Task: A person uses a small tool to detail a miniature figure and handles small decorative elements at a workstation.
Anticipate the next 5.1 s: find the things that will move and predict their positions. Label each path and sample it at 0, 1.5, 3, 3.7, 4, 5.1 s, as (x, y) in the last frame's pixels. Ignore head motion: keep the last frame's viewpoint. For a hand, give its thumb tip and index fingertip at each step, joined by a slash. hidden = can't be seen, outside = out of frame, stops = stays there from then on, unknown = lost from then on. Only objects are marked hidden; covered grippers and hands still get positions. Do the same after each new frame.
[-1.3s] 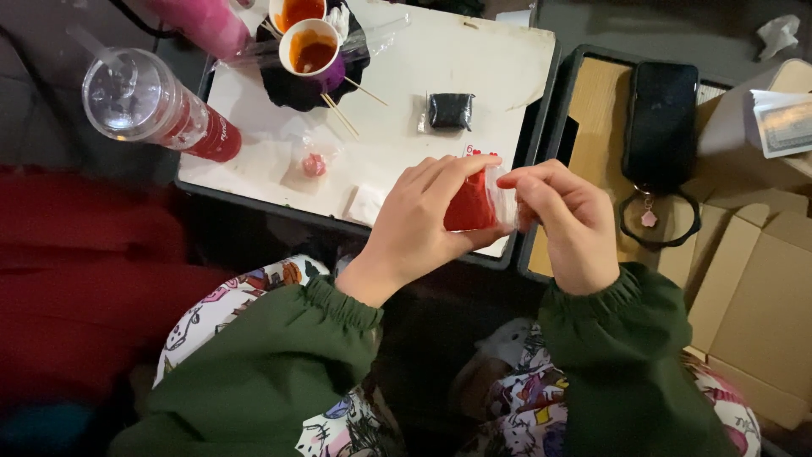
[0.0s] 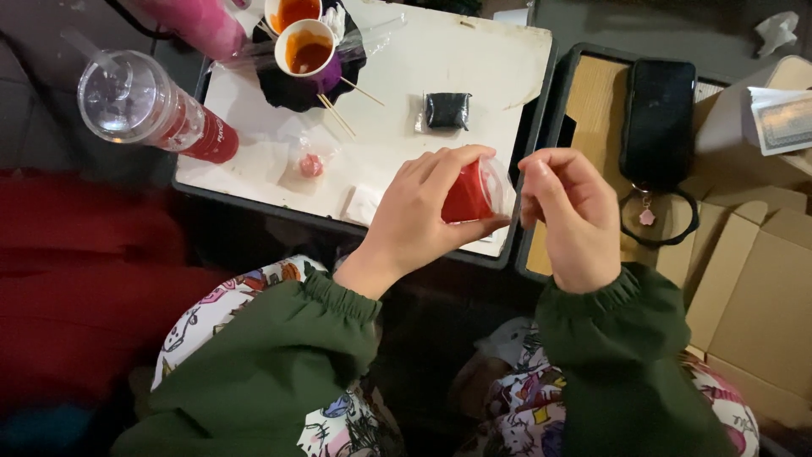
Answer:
red clay in clear plastic packet: (472, 194) (482, 211) stops
left hand: (506, 226)/(494, 150) (500, 224)/(506, 171) (506, 235)/(499, 168) stops
right hand: (537, 162)/(525, 167) (502, 207)/(506, 193) (535, 189)/(510, 189) (527, 196)/(515, 178) (533, 199)/(525, 178) (576, 150)/(561, 195)

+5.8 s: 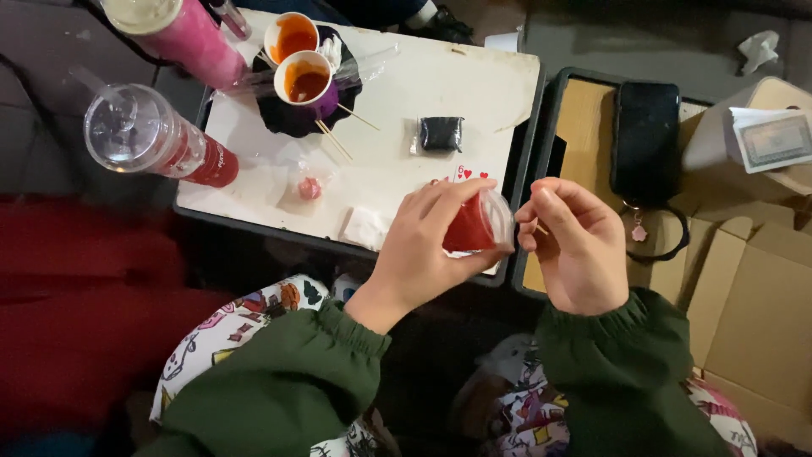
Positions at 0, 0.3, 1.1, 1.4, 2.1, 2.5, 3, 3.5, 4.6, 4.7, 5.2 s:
red clay in clear plastic packet: (476, 225) (480, 232) (481, 232) (473, 229) (471, 217) (471, 217) (466, 211) (404, 159) (448, 199) (448, 199) (472, 223)
left hand: (509, 251)/(495, 182) (510, 262)/(501, 191) (509, 260)/(501, 195) (504, 258)/(489, 189) (505, 244)/(486, 178) (501, 245)/(490, 178) (501, 235)/(482, 174) (445, 170)/(400, 123) (493, 223)/(455, 148) (493, 225)/(455, 149) (504, 237)/(492, 178)
right hand: (546, 189)/(534, 191) (551, 188)/(538, 190) (559, 187)/(539, 202) (549, 189)/(525, 202) (543, 197)/(533, 201) (538, 200)/(528, 193) (562, 185)/(544, 192) (571, 188)/(551, 196) (609, 211)/(590, 195) (614, 216)/(594, 201) (504, 228)/(505, 213)

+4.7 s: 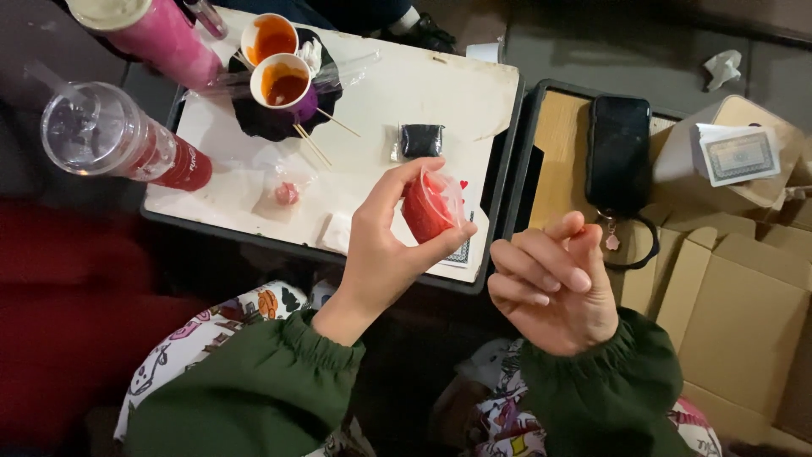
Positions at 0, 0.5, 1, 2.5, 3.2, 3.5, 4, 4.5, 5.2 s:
red clay in clear plastic packet: (431, 207) (446, 237) (453, 249) (435, 241) (430, 235) (383, 224) (370, 201) (355, 177) (355, 177)
miniature pink and white clay figure: (413, 193) (413, 193) (413, 193) (413, 193) (413, 193) (413, 193) (413, 193) (413, 193) (482, 168)
left hand: (476, 234)/(439, 156) (487, 245)/(476, 187) (481, 235)/(488, 197) (482, 247)/(467, 187) (479, 246)/(456, 177) (384, 238)/(390, 204) (373, 213)/(381, 183) (408, 208)/(410, 177) (478, 187)/(493, 162)
right hand: (595, 226)/(575, 212) (487, 237)/(488, 221) (491, 230)/(490, 219) (520, 214)/(536, 257) (536, 192)/(518, 213) (559, 185)/(542, 209) (584, 185)/(561, 197) (630, 182)/(605, 177) (579, 181)/(550, 204)

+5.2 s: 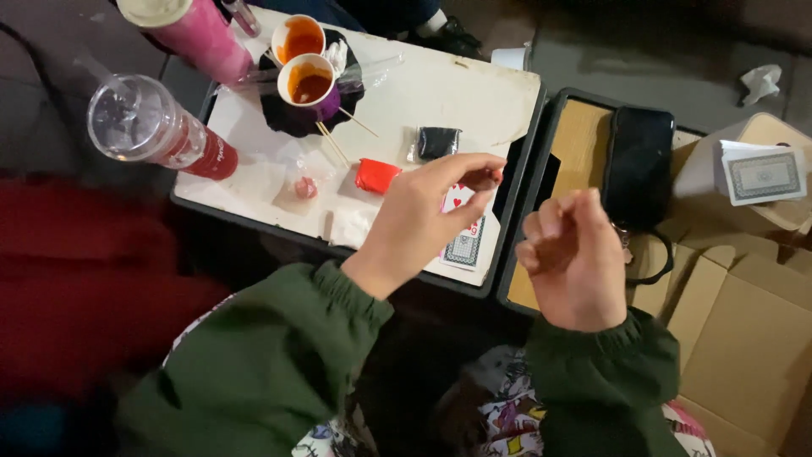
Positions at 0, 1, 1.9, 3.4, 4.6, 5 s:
miniature pink and white clay figure: (496, 174) (490, 210) (499, 225) (495, 219) stops
left hand: (491, 193)/(507, 169) (497, 230)/(498, 197) (506, 247)/(511, 207) (500, 240)/(505, 205) stops
right hand: (595, 193)/(563, 214) (541, 210)/(547, 212) (525, 236)/(527, 222) (577, 216)/(579, 214) (584, 210)/(574, 211) (598, 209)/(566, 222)

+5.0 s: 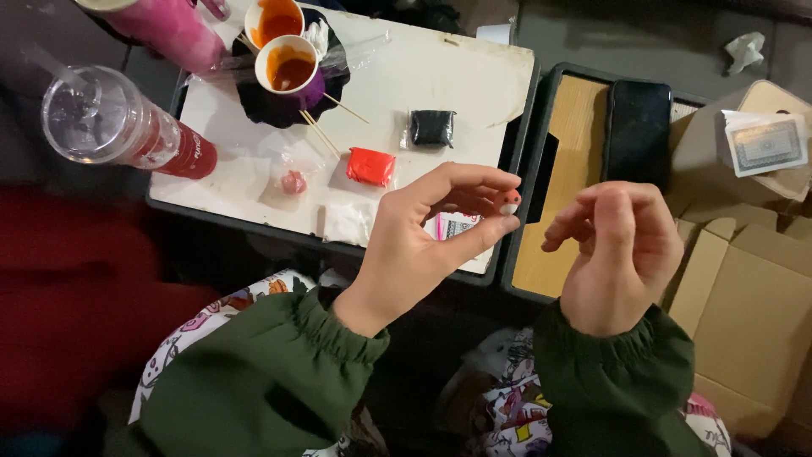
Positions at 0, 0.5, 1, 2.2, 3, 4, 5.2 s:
miniature pink and white clay figure: (509, 203) (509, 200) (514, 195) (486, 147) (503, 156) (513, 176) (525, 187)
left hand: (515, 226)/(518, 186) (515, 223)/(517, 186) (522, 217)/(521, 179) (501, 173)/(491, 127) (511, 179)/(508, 141) (525, 202)/(522, 158) (535, 213)/(532, 168)
right hand: (615, 189)/(579, 204) (619, 187)/(591, 186) (596, 184)/(587, 183) unknown

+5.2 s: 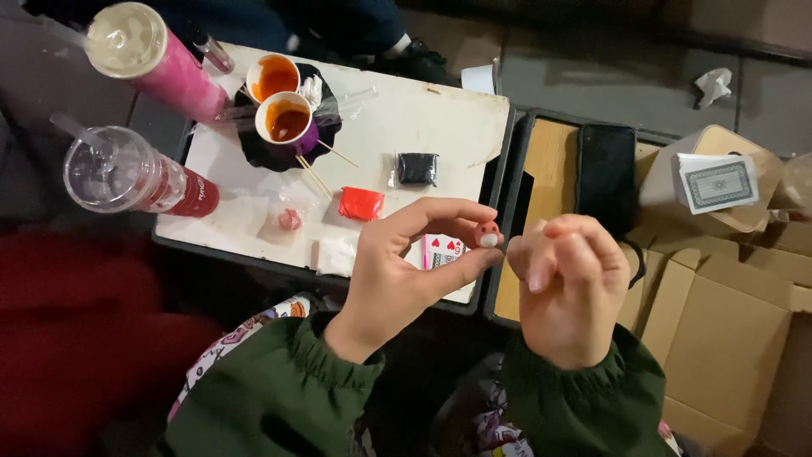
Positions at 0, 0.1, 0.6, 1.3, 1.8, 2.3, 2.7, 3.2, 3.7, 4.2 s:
miniature pink and white clay figure: (488, 235) (488, 236) (493, 241) (491, 249) (489, 245) (493, 248) (497, 245) stops
left hand: (498, 257)/(493, 219) (499, 258)/(494, 220) (504, 262)/(495, 225) (499, 263)/(481, 241) (500, 260)/(484, 239) (500, 264)/(485, 236) (508, 267)/(495, 225) (506, 265)/(502, 228) stops
right hand: (564, 234)/(545, 237) (574, 230)/(545, 245) (508, 254)/(514, 243) (494, 259)/(505, 239) (490, 260)/(504, 231) (495, 265)/(517, 226) (530, 252)/(533, 237) (515, 255)/(529, 241) (544, 251)/(533, 228) (528, 250)/(532, 227)

